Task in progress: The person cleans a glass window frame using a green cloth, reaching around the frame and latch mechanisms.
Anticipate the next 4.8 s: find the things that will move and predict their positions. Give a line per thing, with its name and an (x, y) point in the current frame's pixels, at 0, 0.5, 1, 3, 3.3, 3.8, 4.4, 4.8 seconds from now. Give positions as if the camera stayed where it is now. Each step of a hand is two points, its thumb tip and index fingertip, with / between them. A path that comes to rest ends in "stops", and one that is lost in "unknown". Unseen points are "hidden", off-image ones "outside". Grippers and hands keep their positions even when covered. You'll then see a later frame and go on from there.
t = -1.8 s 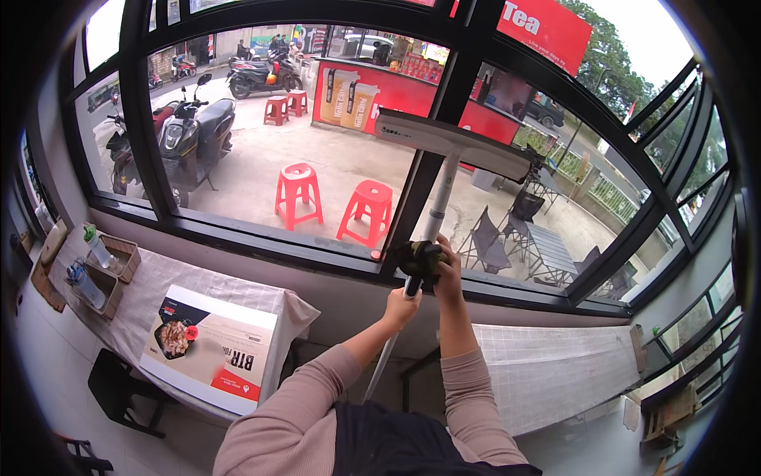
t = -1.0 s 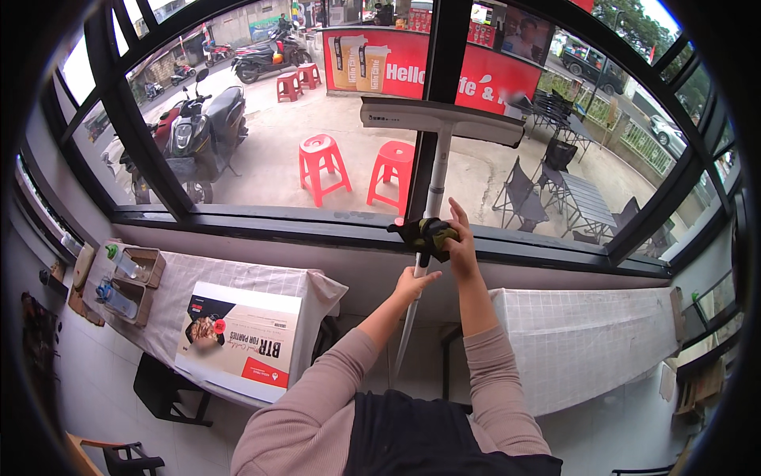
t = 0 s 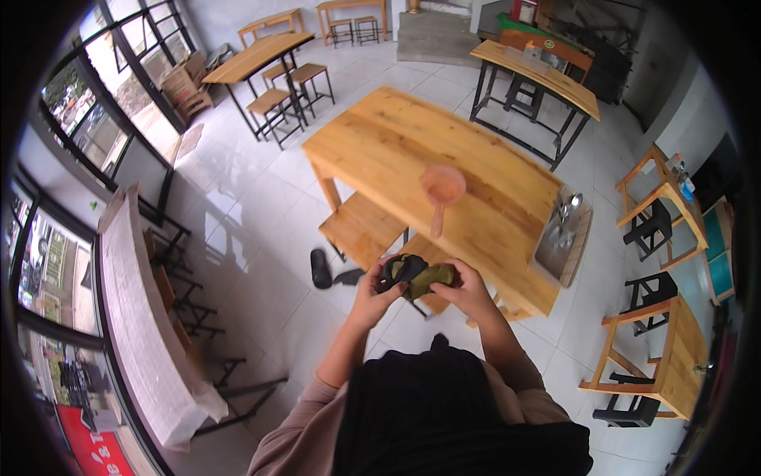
green and black cloth: (416, 276) (441, 187) (440, 204) (450, 184) (444, 194) (442, 201) (447, 172) (443, 199)
left hand: (407, 282)/(397, 254) (407, 192)/(411, 180) (416, 189)/(421, 182) (437, 182)/(443, 178) (441, 187)/(447, 185) (439, 194)/(444, 194) (440, 154)/(446, 152) (437, 196)/(436, 196)
right hand: (432, 287)/(435, 265) (452, 183)/(453, 173) (440, 214)/(442, 208) (466, 169)/(460, 166) (452, 198)/(447, 194) (449, 204)/(443, 203) (462, 161)/(460, 155) (443, 206)/(440, 206)

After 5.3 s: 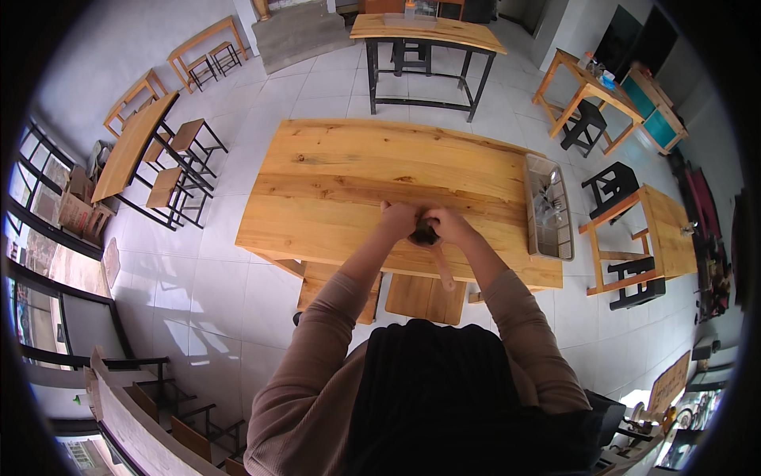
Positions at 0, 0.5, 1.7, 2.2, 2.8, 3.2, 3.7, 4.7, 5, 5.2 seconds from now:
green and black cloth: (423, 232) (431, 195) (432, 211) (431, 214) (424, 211) (426, 209) (425, 211) (511, 252) (582, 323) (604, 384)
left hand: (415, 219)/(415, 221) (441, 189)/(435, 172) (426, 222)/(426, 213) (424, 231)/(424, 216) (417, 233)/(420, 222) (417, 230)/(425, 223) (420, 232)/(426, 233) (495, 242)/(503, 236) (579, 308)/(583, 307) (603, 371)/(605, 372)
right hand: (431, 223)/(425, 219) (443, 180)/(440, 167) (424, 201)/(428, 191) (416, 204)/(423, 206) (411, 198)/(419, 209) (416, 201)/(422, 207) (417, 203)/(418, 205) (515, 266)/(521, 229) (581, 335)/(599, 312) (601, 396)/(622, 380)

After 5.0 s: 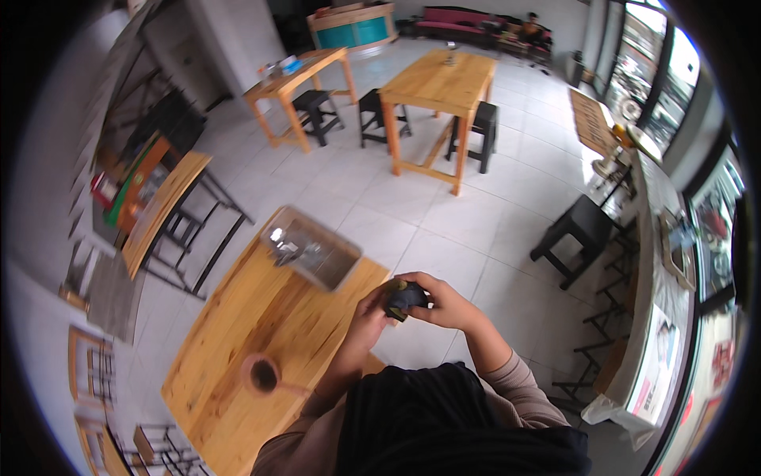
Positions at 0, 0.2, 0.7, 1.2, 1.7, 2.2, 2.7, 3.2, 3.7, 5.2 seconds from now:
green and black cloth: (404, 299) (504, 280) (606, 256) (638, 195) (628, 152) (623, 131) (658, 144) (675, 159) (680, 175) (692, 230)
left hand: (388, 294)/(396, 282) (491, 273)/(497, 267) (595, 243)/(598, 242) (648, 188)/(648, 193) (626, 139)/(628, 144) (624, 120)/(626, 127) (651, 138)/(656, 143) (674, 153)/(677, 161) (685, 170)/(686, 177) (667, 176)/(669, 177)
right hand: (411, 311)/(399, 279) (513, 295)/(512, 259) (621, 271)/(630, 247) (631, 208)/(654, 203) (635, 160)/(630, 157) (628, 134)/(629, 137) (655, 146)/(661, 145) (680, 162)/(686, 165) (683, 180)/(682, 183) (690, 232)/(694, 229)

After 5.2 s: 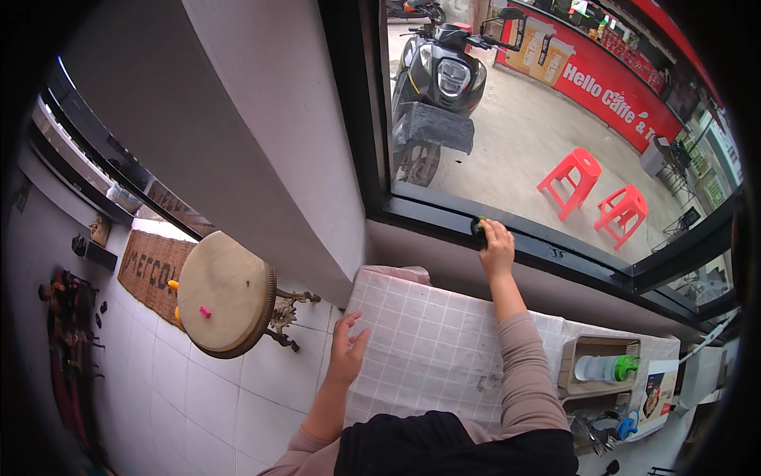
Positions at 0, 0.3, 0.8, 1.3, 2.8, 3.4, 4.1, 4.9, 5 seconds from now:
green and black cloth: (482, 230) (448, 222) (458, 219) (585, 265) (625, 298) (555, 267) (390, 215) outside (400, 47)
left hand: (367, 334)/(359, 314) (377, 333)/(372, 315) (425, 312)/(423, 295) (503, 268)/(505, 237) (489, 270)/(499, 239) (484, 264)/(501, 240) (346, 291)/(352, 251) stops
right hand: (487, 240)/(483, 222) (449, 232)/(452, 212) (463, 232)/(458, 216) (583, 266)/(589, 261) (620, 295)/(621, 300) (550, 266)/(553, 274) (381, 211)/(395, 221) outside (386, 47)/(400, 32)

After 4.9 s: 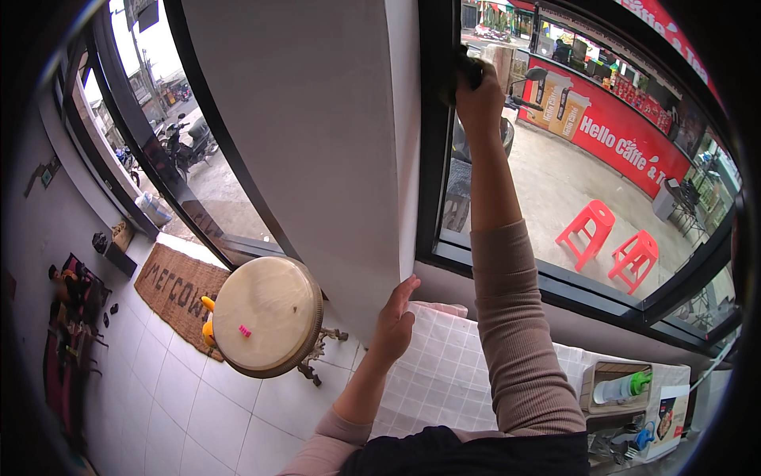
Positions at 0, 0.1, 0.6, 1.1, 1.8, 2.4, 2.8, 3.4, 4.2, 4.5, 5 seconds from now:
green and black cloth: (465, 74) (464, 117) (451, 202) outside (430, 241) (526, 289) (573, 298) hidden hidden hidden hidden
left hand: (408, 316)/(414, 279) (408, 320)/(414, 283) (419, 320)/(425, 286) (430, 297)/(436, 260) (411, 328)/(417, 295) (447, 331)/(457, 306) (490, 343)/(499, 323) (512, 413)/(524, 399) unknown
right hand: (457, 75)/(467, 69) (455, 116)/(464, 104) (444, 202)/(450, 186) outside (426, 249)/(422, 240) (532, 295)/(526, 280) (573, 302)/(574, 291) unknown

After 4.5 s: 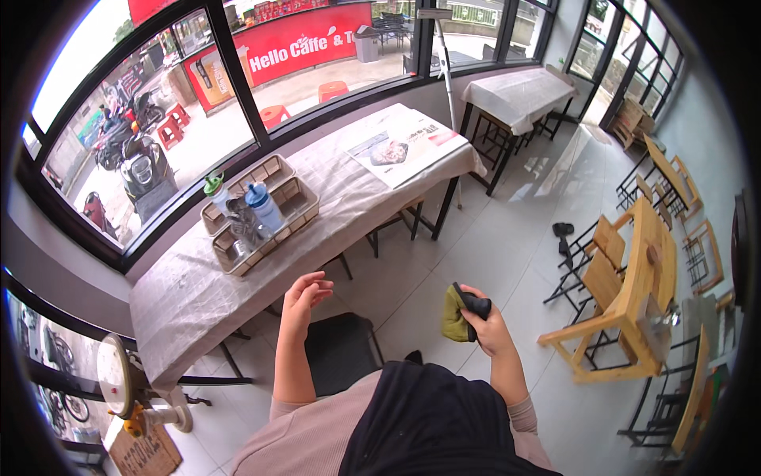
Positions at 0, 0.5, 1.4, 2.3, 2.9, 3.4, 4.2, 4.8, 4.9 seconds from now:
green and black cloth: (464, 312) (452, 225) (228, 68) (222, 48) (234, 76) (252, 122) outside (194, 4) (184, 9)
left hand: (319, 283)/(326, 272) (315, 239)/(322, 218) (293, 184)/(286, 175) (272, 156)/(270, 146) (265, 166)/(264, 154) (240, 192)/(235, 181) (217, 14)/outside (204, 5)/(198, 1) (191, 10)/(186, 6)
right hand: (461, 313)/(461, 289) (447, 222)/(446, 216) (237, 75)/(225, 64) (234, 53)/(216, 43) (233, 79)/(229, 76) (253, 125)/(253, 125) outside outside outside

